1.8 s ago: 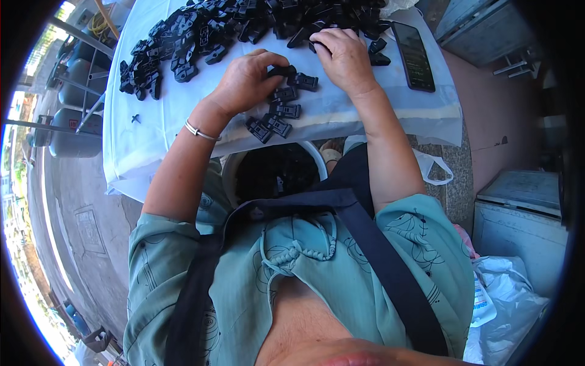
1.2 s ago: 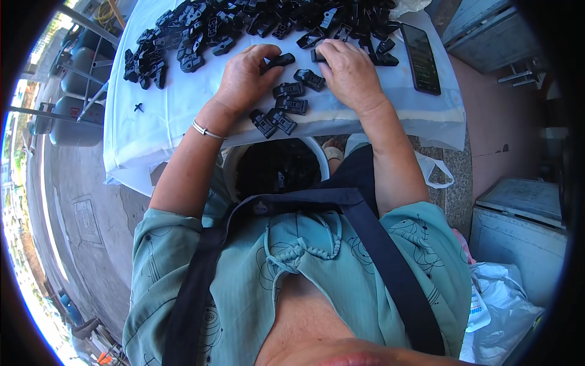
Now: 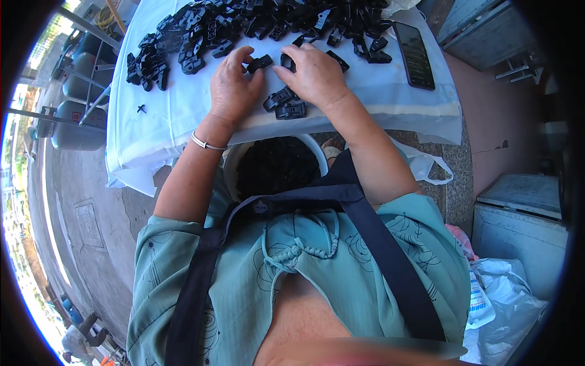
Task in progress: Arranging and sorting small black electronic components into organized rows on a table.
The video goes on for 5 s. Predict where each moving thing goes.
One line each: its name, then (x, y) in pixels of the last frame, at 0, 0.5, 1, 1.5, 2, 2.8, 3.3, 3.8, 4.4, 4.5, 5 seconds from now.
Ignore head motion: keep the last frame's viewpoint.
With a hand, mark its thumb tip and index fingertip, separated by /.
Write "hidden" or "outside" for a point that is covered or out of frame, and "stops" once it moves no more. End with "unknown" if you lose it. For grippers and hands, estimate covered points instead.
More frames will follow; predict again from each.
black plastic clip: (259, 63) (275, 71) (278, 72) (287, 78) (295, 83) (295, 83) (295, 83) (295, 83) (295, 83) (295, 83) hidden
black plastic clip: hidden hidden hidden hidden hidden (267, 60) (280, 70) (277, 64) (273, 62) (273, 62) (270, 66)
black plastic clip: (337, 60) (337, 60) (337, 60) (337, 60) (337, 60) (329, 57) (321, 62) (332, 67) (323, 64) (300, 49) (282, 64)
left hand: (259, 70)/(252, 50) (277, 83)/(271, 48) (265, 63)/(267, 43) (273, 34)/(275, 23) (286, 29)/(291, 12) (262, 67)/(257, 50) (274, 80)/(277, 65) (275, 74)/(275, 59) (270, 70)/(268, 56) (270, 71)/(268, 53) (276, 74)/(267, 39)
right hand: (279, 65)/(288, 47) (294, 72)/(280, 61) (285, 82)/(284, 65) (280, 83)/(278, 70) (295, 49)/(300, 28) (327, 58)/(328, 51) (312, 68)/(310, 41) (335, 73)/(319, 51) (328, 70)/(330, 55) (303, 61)/(307, 43) (287, 66)/(276, 51)

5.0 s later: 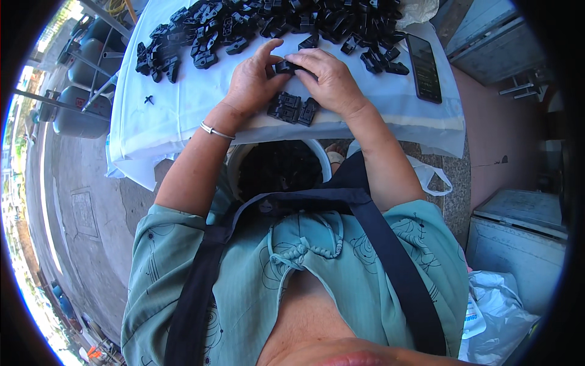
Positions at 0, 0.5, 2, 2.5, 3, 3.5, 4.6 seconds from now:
black plastic clip: (283, 68) (288, 70) (295, 95) (295, 95) (295, 95) (295, 95) hidden
black plastic clip: (309, 41) (309, 41) (289, 64) (294, 110) stops
black plastic clip: hidden hidden hidden hidden (307, 60) (305, 68) (283, 72)
black plastic clip: hidden hidden hidden hidden (327, 68) (329, 71) (291, 73)
left hand: (287, 76)/(281, 41) (275, 54)/(274, 34) (287, 73)/(290, 48) (325, 39)/(338, 29) (294, 58)/(296, 49) (291, 68)/(303, 63) (287, 84)/(293, 50)
right hand: (299, 69)/(290, 53) (302, 79)/(294, 65) (300, 69)/(291, 61) (356, 51)/(354, 35) (330, 70)/(329, 58) (331, 77)/(327, 56) (300, 77)/(289, 66)

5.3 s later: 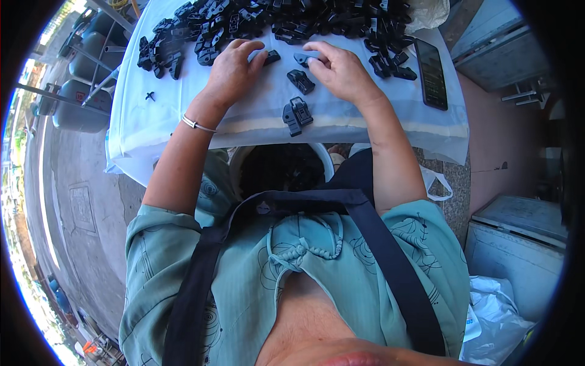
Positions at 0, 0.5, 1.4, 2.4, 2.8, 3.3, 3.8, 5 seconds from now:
black plastic clip: (269, 58) (289, 64) (327, 100) stops
black plastic clip: hidden hidden (287, 27) (303, 66) (308, 69) (309, 68) hidden (332, 95)
black plastic clip: hidden hidden hidden (351, 85) (338, 64) (308, 71) hidden hidden
left hand: (266, 59)/(260, 45) (284, 74)/(285, 42) (274, 26)/(283, 17) (297, 70)/(304, 59) (293, 74)/(302, 55) (295, 80)/(304, 42) (289, 79)/(295, 57) (307, 65)/(304, 46)
right hand: (308, 61)/(306, 47) (307, 61)/(299, 45) (298, 54)/(288, 44) (352, 76)/(358, 78) (332, 60)/(336, 45) (312, 74)/(300, 61) (310, 76)/(301, 67) (349, 75)/(350, 57)

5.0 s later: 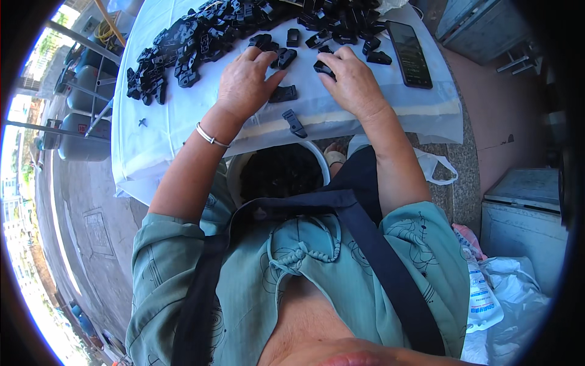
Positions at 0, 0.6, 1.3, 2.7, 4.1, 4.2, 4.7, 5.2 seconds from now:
black plastic clip: hidden (289, 89) (279, 86) (289, 114) stops
black plastic clip: (324, 68) (325, 81) (302, 73) hidden hidden hidden hidden hidden
black plastic clip: (285, 59) (285, 64) (285, 64) (282, 72) (288, 81) stops
black plastic clip: hidden hidden hidden hidden (265, 57) (267, 57) (268, 62) (273, 68)
left hand: (280, 71)/(274, 54) (282, 94)/(287, 79) (277, 94)/(275, 68) (277, 81)/(285, 64) (269, 58)/(264, 51) (265, 53)/(259, 52) (271, 67)/(267, 53) (273, 77)/(273, 58)
right hand: (323, 73)/(322, 55) (323, 84)/(320, 70) (302, 80)/(294, 62) (315, 69)/(321, 59) (333, 57)/(329, 46) (341, 66)/(334, 52) (312, 77)/(310, 53) (312, 73)/(298, 59)

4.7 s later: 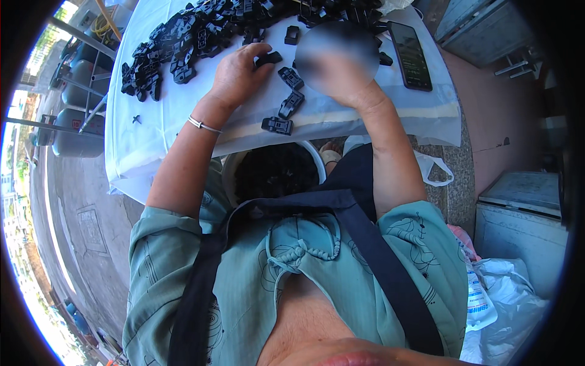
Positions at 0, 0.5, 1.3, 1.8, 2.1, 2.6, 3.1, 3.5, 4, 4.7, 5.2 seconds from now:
black plastic clip: (268, 59) (273, 66) (277, 72) (284, 92) stops
black plastic clip: hidden hidden hidden hidden hidden (254, 74) (243, 81) (243, 87) (254, 106) (239, 94) (244, 85)
black plastic clip: hidden hidden hidden hidden hidden hidden (287, 65) (287, 62) (278, 97) hidden hidden
left hand: (270, 64)/(266, 49) (271, 74)/(272, 55) (262, 58)/(253, 37) (250, 55)/(238, 32) (212, 50)/(190, 33) (230, 63)/(217, 41) (244, 90)/(245, 78) (257, 86)/(244, 66) (275, 109)/(249, 60) (232, 81)/(234, 79) (250, 90)/(246, 71)
right hand: (312, 75)/(311, 51) (312, 71)/(298, 57) (298, 80)/(281, 65) (311, 56)/(298, 40) (356, 26)/(364, 12) (305, 40)/(302, 29) (281, 68)/(283, 57) (288, 69)/(291, 53) (269, 98)/(258, 86) (298, 36)/(310, 19) (309, 75)/(303, 69)

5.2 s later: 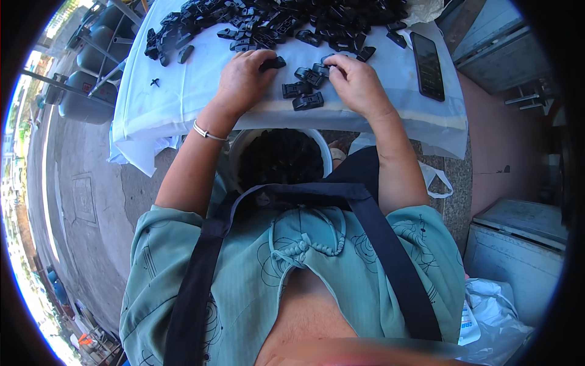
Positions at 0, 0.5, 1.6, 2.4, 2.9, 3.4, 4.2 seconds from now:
black plastic clip: (272, 63) (275, 73) (299, 94) stops
black plastic clip: (324, 70) (315, 82) hidden hidden hidden hidden hidden
black plastic clip: hidden hidden (287, 65) (287, 69) (304, 80) stops
black plastic clip: hidden (334, 60) (319, 71) hidden hidden hidden hidden
black plastic clip: hidden hidden hidden hidden (270, 49) (277, 53) (288, 64)
left hand: (272, 73)/(272, 55) (273, 80)/(275, 54) (279, 65)/(280, 55) (258, 63)/(262, 42) (270, 58)/(270, 42) (269, 51)/(265, 43) (279, 72)/(282, 56)
right hand: (332, 68)/(326, 61) (321, 85)/(311, 71) (321, 75)/(317, 58) (294, 77)/(281, 69) (308, 74)/(301, 58) (359, 62)/(361, 55) (368, 61)/(373, 43)

